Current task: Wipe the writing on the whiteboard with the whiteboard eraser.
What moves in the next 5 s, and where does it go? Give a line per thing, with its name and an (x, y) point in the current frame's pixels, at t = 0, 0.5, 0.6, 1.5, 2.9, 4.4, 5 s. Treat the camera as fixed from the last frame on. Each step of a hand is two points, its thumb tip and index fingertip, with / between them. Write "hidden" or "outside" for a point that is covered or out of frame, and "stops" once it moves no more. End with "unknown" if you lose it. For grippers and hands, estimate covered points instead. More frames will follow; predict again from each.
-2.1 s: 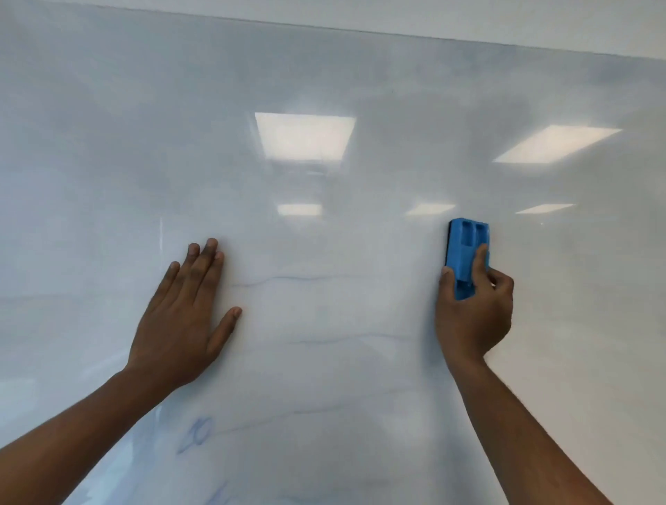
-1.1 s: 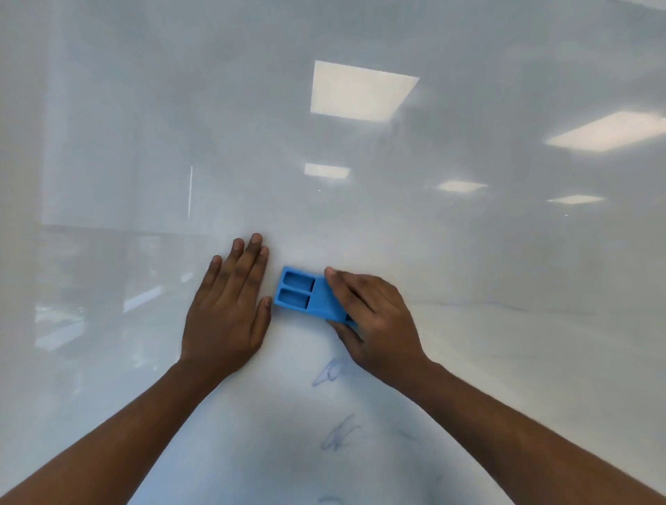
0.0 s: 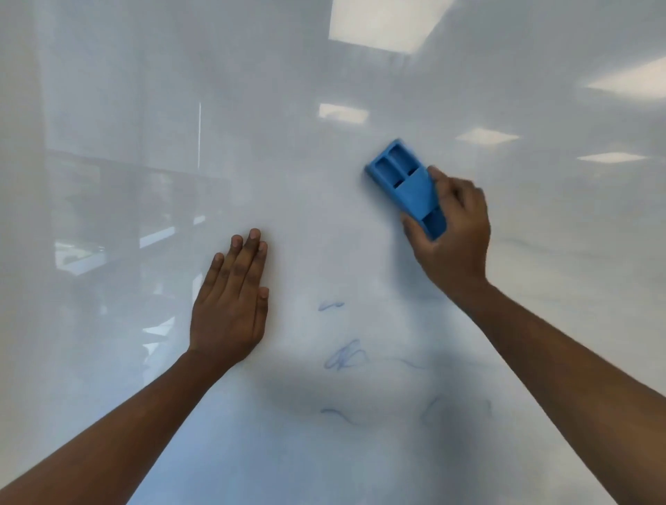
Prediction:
blue whiteboard eraser: (412, 191) (375, 239) (366, 253) (369, 350) (437, 252) (654, 227) (598, 290)
left hand: (256, 283)/(254, 241) (268, 311)/(263, 271) (265, 312)/(260, 272) (270, 347)/(269, 306) (345, 291)/(343, 247) (453, 289)/(457, 244) (492, 288)/(485, 243)
right hand: (406, 216)/(431, 173) (378, 260)/(390, 221) (373, 269)/(389, 230) (380, 349)/(380, 318) (444, 285)/(453, 248) (630, 243)/outside (598, 302)/(635, 272)

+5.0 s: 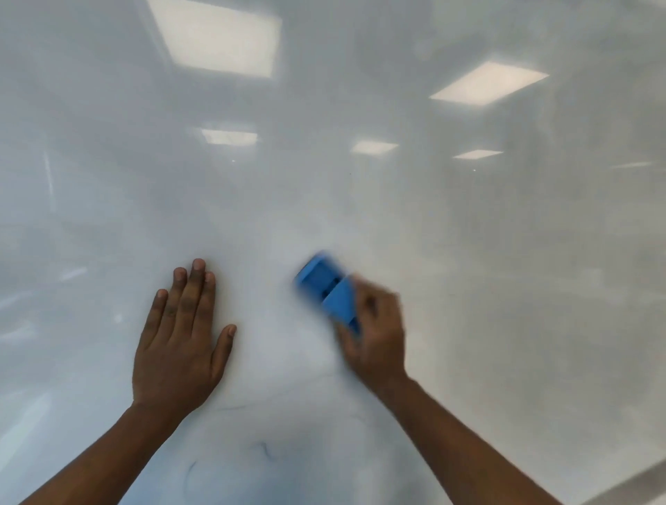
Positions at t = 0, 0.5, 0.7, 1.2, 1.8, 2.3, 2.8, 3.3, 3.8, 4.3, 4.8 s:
blue whiteboard eraser: (337, 297) (380, 298) (418, 302) (387, 333) (333, 368) (263, 433) (313, 410) (352, 419) (416, 406) (413, 433) (438, 431)
left hand: (222, 321)/(196, 272) (235, 333)/(220, 286) (223, 347)/(211, 297) (169, 376)/(170, 329) (96, 387)/(98, 339) (81, 403)/(84, 358) (94, 411)/(113, 361) (189, 401)/(207, 353) (246, 391)/(247, 345) (321, 380)/(329, 339) (322, 384)/(329, 342)
right hand: (341, 309)/(363, 272) (373, 321)/(398, 293) (421, 311)/(449, 292) (380, 346)/(408, 321) (316, 384)/(353, 362) (266, 443)/(277, 405) (316, 434)/(330, 397) (367, 426)/(377, 391) (423, 420)/(430, 391) (438, 430)/(441, 399) (446, 442)/(452, 410)

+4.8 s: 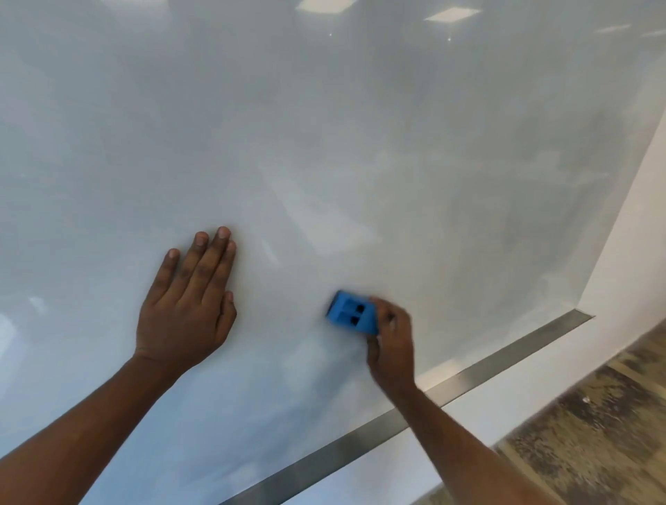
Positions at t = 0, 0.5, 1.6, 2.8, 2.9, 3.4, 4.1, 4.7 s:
blue whiteboard eraser: (363, 315) (221, 348) (205, 165) (31, 300) outside hidden outside outside
left hand: (221, 286)/(218, 239) (141, 302)/(110, 244) outside outside outside outside outside outside
right hand: (371, 324)/(377, 296) (235, 363)/(251, 325) (191, 179)/(233, 134) (0, 318)/(47, 264) outside unknown

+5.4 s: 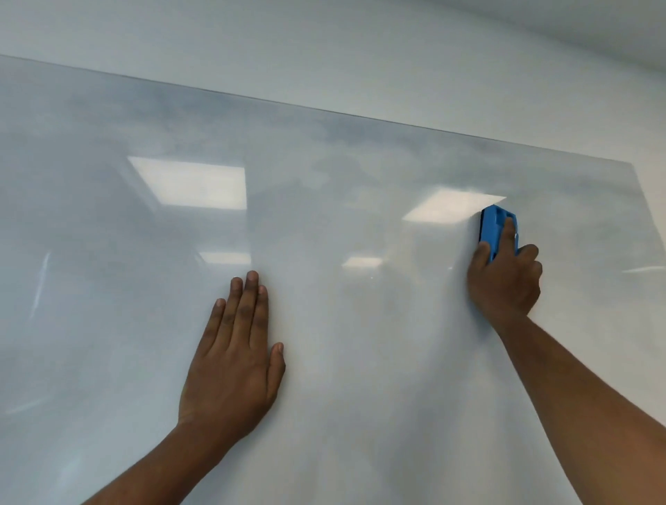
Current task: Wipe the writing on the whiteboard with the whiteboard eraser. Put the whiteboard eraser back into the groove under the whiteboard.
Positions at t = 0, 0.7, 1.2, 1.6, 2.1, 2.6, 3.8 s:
blue whiteboard eraser: (498, 236) (163, 312) (257, 383) outside outside hidden hidden
left hand: (272, 343)/(254, 289) (66, 422)/(40, 347) outside outside outside unknown
right hand: (486, 243)/(516, 221) (129, 349)/(158, 293) (243, 398)/(280, 356) outside outside unknown

